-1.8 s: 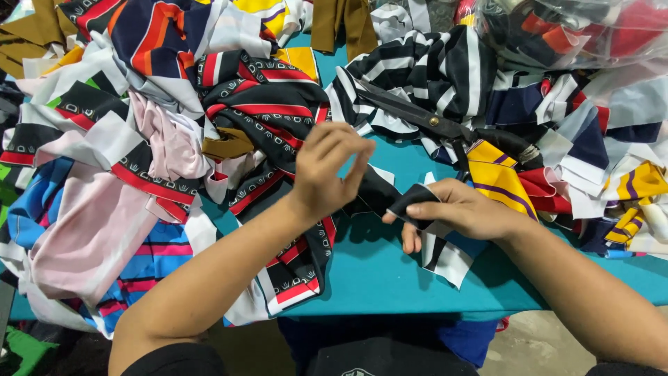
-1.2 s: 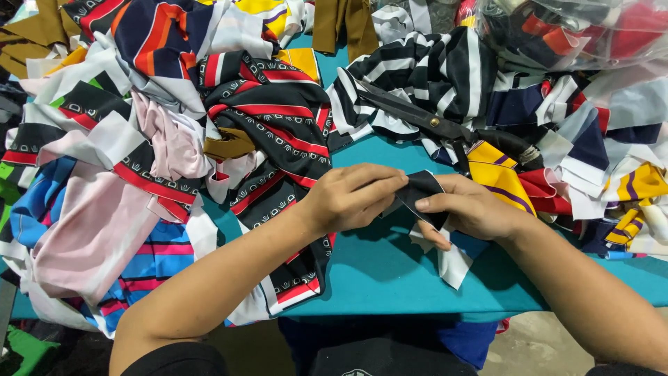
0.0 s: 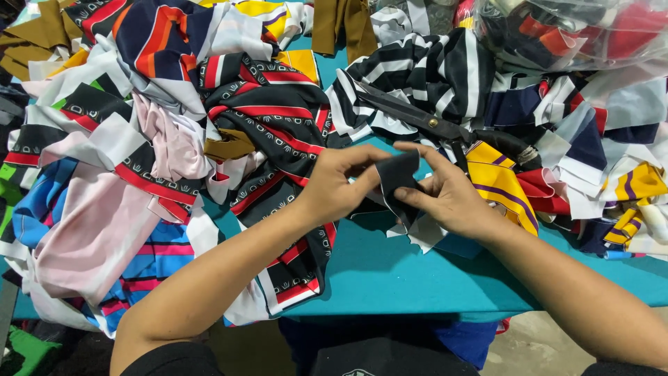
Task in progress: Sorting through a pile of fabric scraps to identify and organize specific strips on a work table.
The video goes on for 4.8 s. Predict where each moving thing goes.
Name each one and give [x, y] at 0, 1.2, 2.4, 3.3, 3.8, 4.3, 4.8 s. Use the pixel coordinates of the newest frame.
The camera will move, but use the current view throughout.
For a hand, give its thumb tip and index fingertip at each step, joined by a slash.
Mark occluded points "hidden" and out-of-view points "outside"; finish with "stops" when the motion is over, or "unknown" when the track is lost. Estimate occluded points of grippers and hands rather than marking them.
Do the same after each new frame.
black and white fabric strip: [400, 183] [374, 157] [390, 198] [402, 174] [386, 162] [419, 194] [396, 176]
left hand: [390, 162]/[401, 161] [323, 99]/[322, 85] [356, 169]/[361, 158] [356, 147]/[359, 142] [344, 142]/[343, 133] [414, 172]/[408, 167] [385, 160]/[388, 155]
right hand: [395, 198]/[389, 151] [405, 200]/[397, 191] [414, 209]/[396, 206] [422, 185]/[412, 184] [428, 168]/[419, 170] [422, 190]/[408, 193] [427, 190]/[417, 190]

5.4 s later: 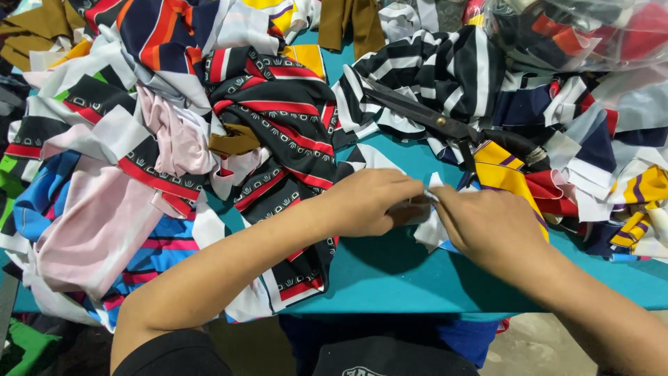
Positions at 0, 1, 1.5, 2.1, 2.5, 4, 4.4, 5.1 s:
black and white fabric strip: [415, 198] [403, 176] [411, 182] [412, 180] [415, 178] [410, 178] [413, 180] [419, 182]
left hand: [402, 212]/[417, 200] [403, 154]/[399, 149] [413, 167]/[412, 167] [414, 168]/[415, 165] [414, 168]/[416, 163] [412, 164]/[415, 157] [416, 166]/[420, 160] [418, 172]/[422, 171]
right hand: [436, 210]/[445, 208] [421, 177]/[415, 177] [421, 173]/[412, 174] [420, 170]/[416, 167] [423, 168]/[424, 163] [423, 183]/[420, 172] [424, 178]/[418, 168] [429, 171]/[423, 169]

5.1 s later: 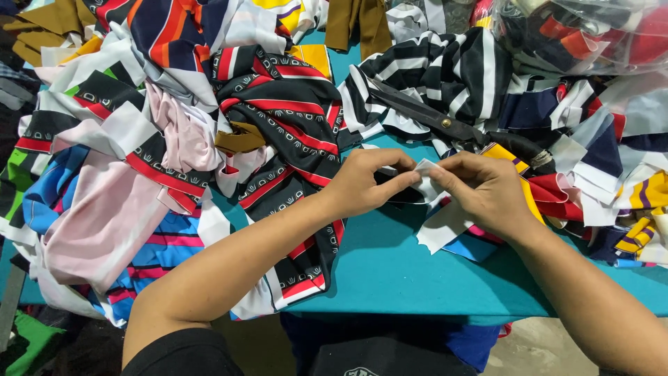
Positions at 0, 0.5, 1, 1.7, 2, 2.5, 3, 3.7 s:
black and white fabric strip: [420, 182] [428, 175] [467, 145] [425, 179] [417, 189] [415, 182] [423, 156] [443, 149]
left hand: [419, 172]/[423, 171] [412, 179]/[412, 172] [365, 192]/[384, 200] [361, 170]/[355, 174] [373, 180]/[372, 177] [348, 170]/[356, 153] [340, 173]/[331, 173] [354, 156]/[364, 150]
right hand: [430, 172]/[424, 169] [467, 153]/[463, 148] [573, 91]/[569, 101] [495, 171]/[490, 171] [479, 184]/[476, 177] [488, 176]/[484, 175] [515, 128]/[507, 133] [521, 124]/[514, 126]

